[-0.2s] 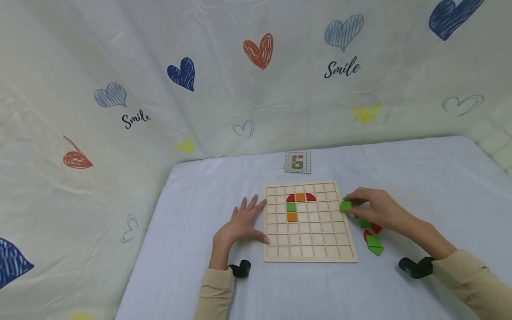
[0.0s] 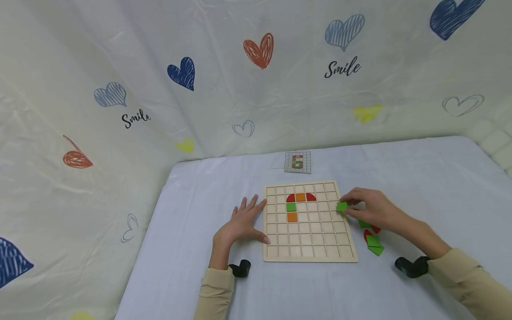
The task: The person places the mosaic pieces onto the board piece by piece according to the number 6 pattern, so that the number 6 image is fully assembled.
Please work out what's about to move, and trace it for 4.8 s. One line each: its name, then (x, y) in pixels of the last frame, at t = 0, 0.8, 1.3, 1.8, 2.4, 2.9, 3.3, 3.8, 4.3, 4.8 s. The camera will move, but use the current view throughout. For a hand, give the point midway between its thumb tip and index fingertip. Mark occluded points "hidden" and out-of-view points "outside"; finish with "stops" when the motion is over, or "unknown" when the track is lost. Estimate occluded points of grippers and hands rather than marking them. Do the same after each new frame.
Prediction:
green square tile: (342, 206) (325, 210) (310, 215) (302, 216) stops
right hand: (349, 210) (331, 214) (316, 218) (310, 219) (313, 218) (334, 215) (352, 214) (364, 215) (362, 215) (361, 211)

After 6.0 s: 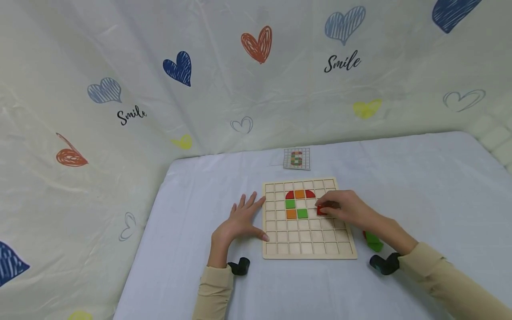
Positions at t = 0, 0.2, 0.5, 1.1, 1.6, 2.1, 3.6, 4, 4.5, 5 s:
green square tile: hidden hidden hidden hidden hidden hidden (363, 216) (356, 216) (343, 216) (329, 217)
right hand: (327, 210) (322, 210) (318, 212) (317, 212) (319, 214) (339, 215) (368, 219) (362, 216) (352, 217) (339, 219)

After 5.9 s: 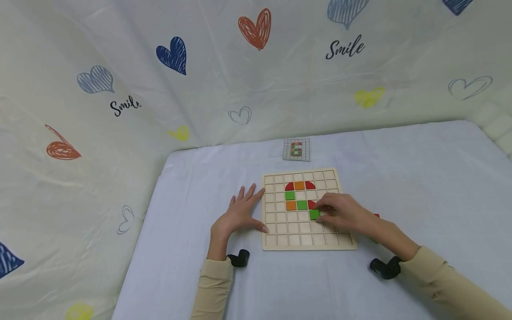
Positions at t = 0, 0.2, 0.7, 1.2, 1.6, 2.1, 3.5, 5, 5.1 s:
red quarter-circle tile: hidden hidden hidden hidden (373, 217) (373, 217) (375, 218) (336, 221) (333, 222)
right hand: (323, 216) (323, 217) (327, 217) (351, 218) (368, 222) (379, 231) (384, 221) (343, 224) (339, 224)

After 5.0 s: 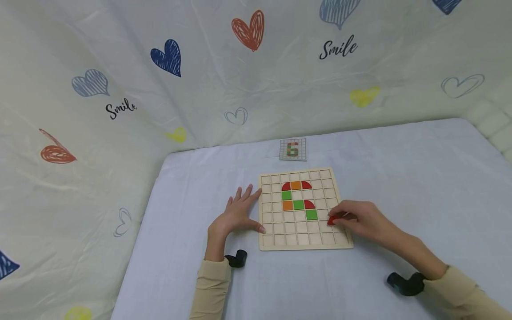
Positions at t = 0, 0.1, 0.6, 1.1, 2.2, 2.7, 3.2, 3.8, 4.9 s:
red quarter-circle tile: (332, 220) (329, 222) (316, 225) stops
green square tile: (369, 228) (369, 228) (369, 228) (369, 228) (369, 228) (369, 228) (369, 228) (370, 227) (357, 220)
right hand: (339, 223) (335, 223) (321, 227) (318, 228) (327, 227) (348, 226) (365, 229) (374, 230) (366, 222)

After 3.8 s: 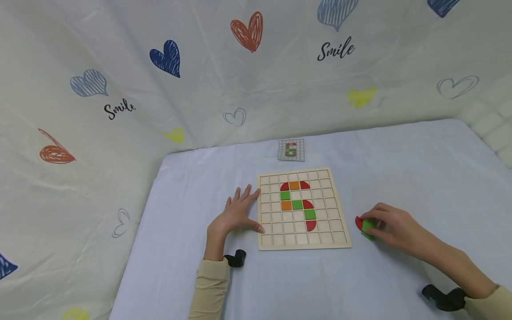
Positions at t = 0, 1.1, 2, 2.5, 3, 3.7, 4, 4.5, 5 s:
green square tile: (367, 226) (355, 219) (334, 219) (320, 221) (306, 225) (299, 226) stops
right hand: (372, 229) (363, 222) (342, 222) (328, 225) (315, 227) (307, 229) (310, 228) (331, 227) (351, 227)

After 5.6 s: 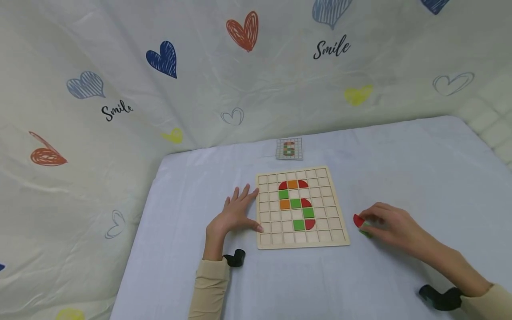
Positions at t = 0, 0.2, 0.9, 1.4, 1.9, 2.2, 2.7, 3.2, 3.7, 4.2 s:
red quarter-circle tile: (358, 220) (359, 219) (351, 220) (345, 215) (335, 212) (323, 212) (307, 216) (291, 222) (288, 226) (287, 224)
right hand: (369, 227) (365, 226) (359, 224) (350, 221) (337, 217) (326, 217) (308, 219) (293, 221) (290, 226) (290, 227)

